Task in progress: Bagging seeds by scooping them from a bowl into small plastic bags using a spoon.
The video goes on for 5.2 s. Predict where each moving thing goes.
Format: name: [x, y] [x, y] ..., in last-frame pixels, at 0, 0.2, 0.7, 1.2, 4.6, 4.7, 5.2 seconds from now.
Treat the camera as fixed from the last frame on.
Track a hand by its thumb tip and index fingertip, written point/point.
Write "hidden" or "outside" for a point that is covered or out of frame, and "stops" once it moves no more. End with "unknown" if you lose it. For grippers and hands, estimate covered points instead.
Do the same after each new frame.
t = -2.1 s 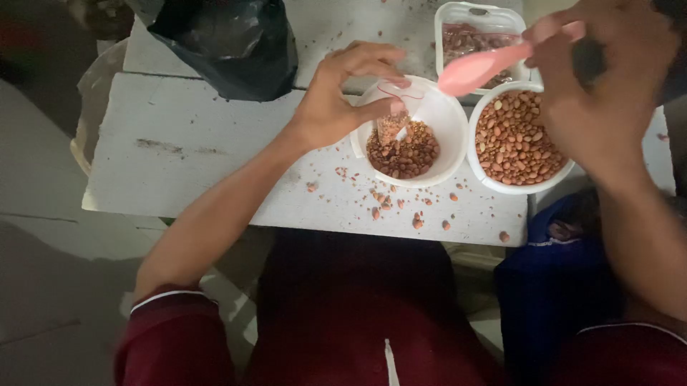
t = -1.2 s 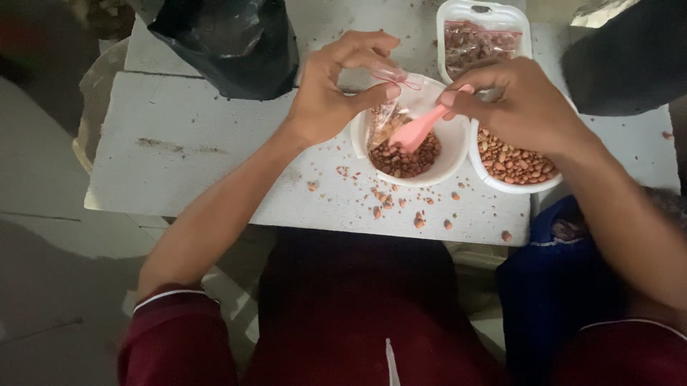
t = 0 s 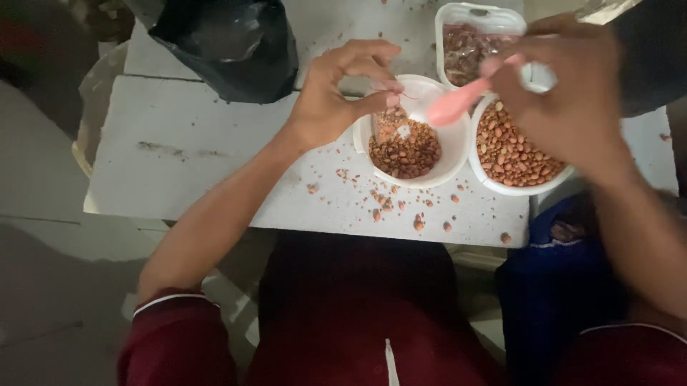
pink plastic spoon: [470, 93] [446, 110] [483, 82] [481, 54] [417, 140] stops
small clear zip bag of seeds: [391, 116] [389, 115] [391, 116] [390, 114] [442, 89] [443, 86] [432, 68]
left hand: [399, 99]/[396, 51] [398, 98]/[391, 51] [404, 108]/[405, 55] [403, 107]/[404, 61] [335, 245]/[314, 247] [357, 177]/[338, 152] [403, 108]/[409, 83]
right hand: [482, 56]/[487, 70] [454, 93]/[458, 95] [503, 36]/[501, 57] [526, 25]/[517, 49] [414, 123]/[411, 116] [417, 124]/[413, 106] [396, 119]/[433, 116]

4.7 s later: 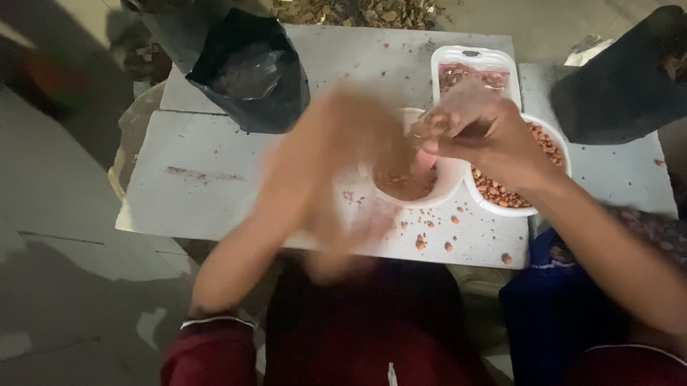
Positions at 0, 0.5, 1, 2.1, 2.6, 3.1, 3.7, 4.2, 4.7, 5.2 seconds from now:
small clear zip bag of seeds: [449, 114] [438, 98] [425, 104] [415, 125] [416, 133] [418, 134] [435, 102] [425, 103] [422, 109] [422, 116]
left hand: [371, 191]/[356, 168] [413, 133]/[417, 111] [409, 139]/[406, 120] [418, 123]/[408, 125] [417, 120]/[417, 121] [423, 138]/[428, 120] [411, 134]/[410, 114] [418, 143]/[417, 130] [415, 130]/[415, 129] [418, 125]/[418, 114]
right hand: [426, 147]/[422, 131] [406, 143]/[440, 140] [406, 146]/[417, 129] [418, 136]/[427, 121] [418, 129]/[420, 116] [428, 120]/[427, 118] [414, 142]/[424, 131] [418, 140]/[429, 129] [415, 134]/[422, 122] [416, 132]/[424, 124]

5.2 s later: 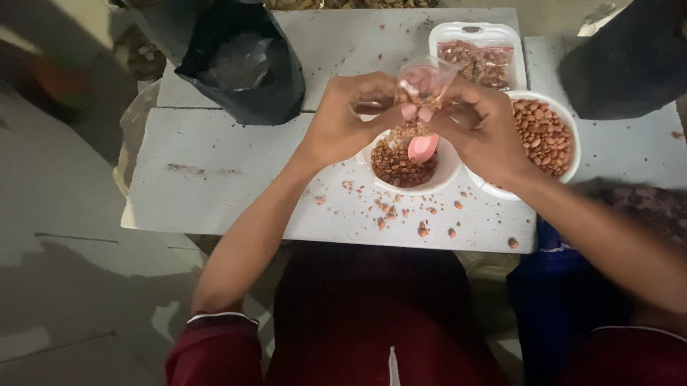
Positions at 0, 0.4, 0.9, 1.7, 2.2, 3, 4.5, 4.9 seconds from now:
small clear zip bag of seeds: [419, 99] [414, 105] [414, 114] [411, 118] [410, 119] [408, 126] [425, 101] [419, 81]
left hand: [415, 108]/[414, 97] [413, 106]/[415, 93] [414, 104]/[417, 97] [413, 98]/[417, 92] [410, 95]/[416, 88] [409, 101]/[416, 96] [422, 136]/[421, 106] [415, 114]/[412, 89]
right hand: [414, 116]/[422, 107] [417, 112]/[423, 103] [428, 107]/[425, 106] [430, 99]/[421, 109] [429, 100]/[419, 100] [426, 109]/[422, 100] [437, 94]/[440, 73] [410, 130]/[429, 113]

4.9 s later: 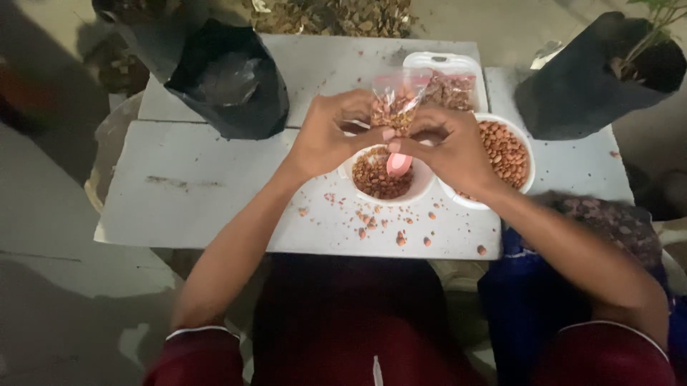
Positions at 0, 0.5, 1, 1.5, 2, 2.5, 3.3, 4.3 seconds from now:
small clear zip bag of seeds: [396, 104] [398, 108] [399, 116] [395, 121] [397, 125] [394, 130] [393, 136] [389, 144]
left hand: [394, 133]/[391, 111] [385, 144]/[388, 112] [393, 140]/[389, 125] [392, 136]/[387, 130] [390, 124]/[389, 128] [391, 125]/[394, 120] [390, 122]/[400, 111] [392, 128]/[399, 121]
right hand: [389, 148]/[405, 133] [393, 143]/[411, 134] [390, 143]/[399, 133] [387, 141]/[394, 121] [391, 137]/[400, 125] [391, 133]/[400, 123] [412, 121]/[404, 112] [398, 133]/[399, 120]

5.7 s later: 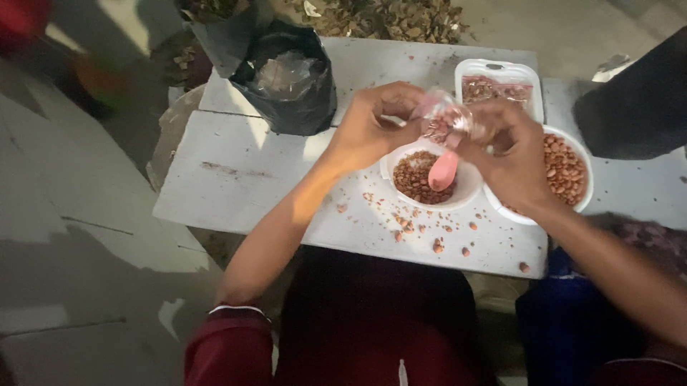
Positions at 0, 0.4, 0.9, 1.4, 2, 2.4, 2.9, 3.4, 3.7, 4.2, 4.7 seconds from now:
pink plastic spoon: [447, 163] [447, 163] [447, 163] [447, 163] [447, 163] [447, 163] [452, 143] [517, 100] [461, 92] [435, 100] [442, 107]
small clear zip bag of seeds: [444, 119] [456, 118] [452, 123] [442, 126] [435, 113] [425, 111] [410, 112] [406, 118] [413, 127] [415, 126] [419, 135]
left hand: [431, 121]/[435, 101] [431, 146]/[433, 142] [436, 140]/[432, 135] [429, 117]/[431, 114] [443, 132]/[461, 130] [433, 121]/[448, 108] [440, 127]/[439, 107] [435, 119]/[425, 141] [442, 135]/[429, 150] [444, 145]/[412, 149] [441, 142]/[414, 147]
right hand: [449, 139]/[470, 106] [468, 123]/[484, 90] [475, 119]/[488, 104] [454, 155]/[459, 118] [477, 121]/[476, 117] [455, 126]/[475, 111] [463, 129]/[474, 127] [579, 69]/[586, 79] [527, 68]/[543, 68] [478, 82]/[483, 85] [480, 74]/[472, 94]

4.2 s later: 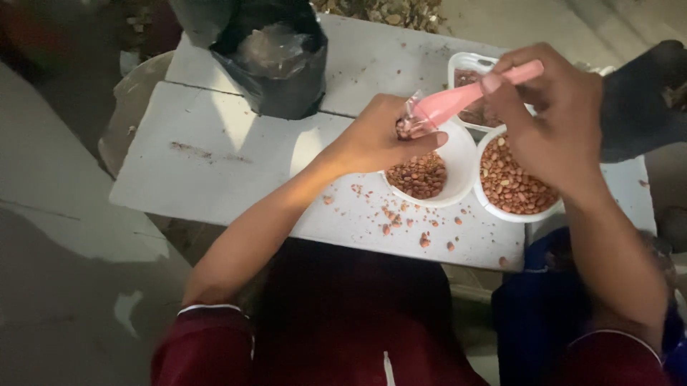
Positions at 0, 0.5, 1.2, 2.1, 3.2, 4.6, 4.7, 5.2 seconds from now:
pink plastic spoon: [470, 94] [466, 101] [473, 87] [458, 99] [455, 146] [452, 153] stops
small clear zip bag of seeds: [414, 118] [417, 128] [414, 122] [409, 116] [413, 79] [438, 105] [435, 107] [436, 122]
left hand: [443, 141]/[410, 142] [440, 137]/[412, 140] [433, 135]/[395, 138] [425, 134]/[398, 140] [428, 106]/[409, 41] [439, 99]/[434, 100] [436, 98]/[436, 93] [439, 102]/[438, 101]
right hand: [487, 78]/[490, 81] [487, 69]/[475, 89] [497, 56]/[489, 78] [489, 83]/[476, 87] [450, 152]/[455, 123] [443, 106]/[445, 96] [443, 104]/[446, 99] [441, 97]/[429, 87]

